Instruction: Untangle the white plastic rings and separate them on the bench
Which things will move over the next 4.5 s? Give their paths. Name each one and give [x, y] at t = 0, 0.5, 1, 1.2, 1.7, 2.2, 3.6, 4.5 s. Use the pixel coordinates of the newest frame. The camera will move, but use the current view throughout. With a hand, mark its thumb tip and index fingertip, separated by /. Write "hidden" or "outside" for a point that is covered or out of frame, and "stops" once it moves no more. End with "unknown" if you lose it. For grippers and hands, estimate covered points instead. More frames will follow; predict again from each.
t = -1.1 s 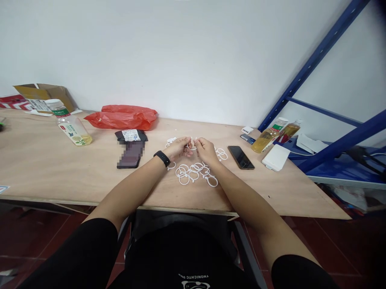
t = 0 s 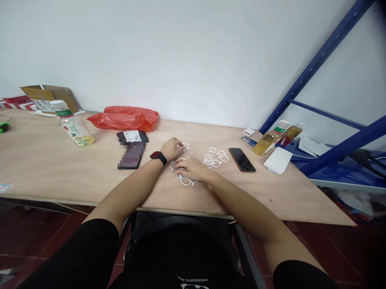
tangled bunch of white plastic rings: [192, 176] [197, 174] [202, 175] stops
white plastic ring: [174, 165] [186, 163] [192, 157] [192, 157] [191, 150] [195, 151] hidden hidden
white plastic ring: hidden hidden hidden hidden hidden hidden [196, 160] [194, 152]
left hand: [184, 146]/[182, 147] [187, 147]/[187, 148] [186, 154]/[190, 154] [186, 151]/[190, 152] [191, 148]/[194, 146] [195, 151]/[199, 152] [193, 166]/[194, 165] [194, 150]/[193, 152]
right hand: [176, 172]/[173, 170] [186, 163]/[185, 163] [191, 157]/[190, 155] [196, 157]/[189, 152] [194, 151]/[191, 149] [197, 151]/[196, 153] [199, 153]/[195, 152] [197, 151]/[191, 148]

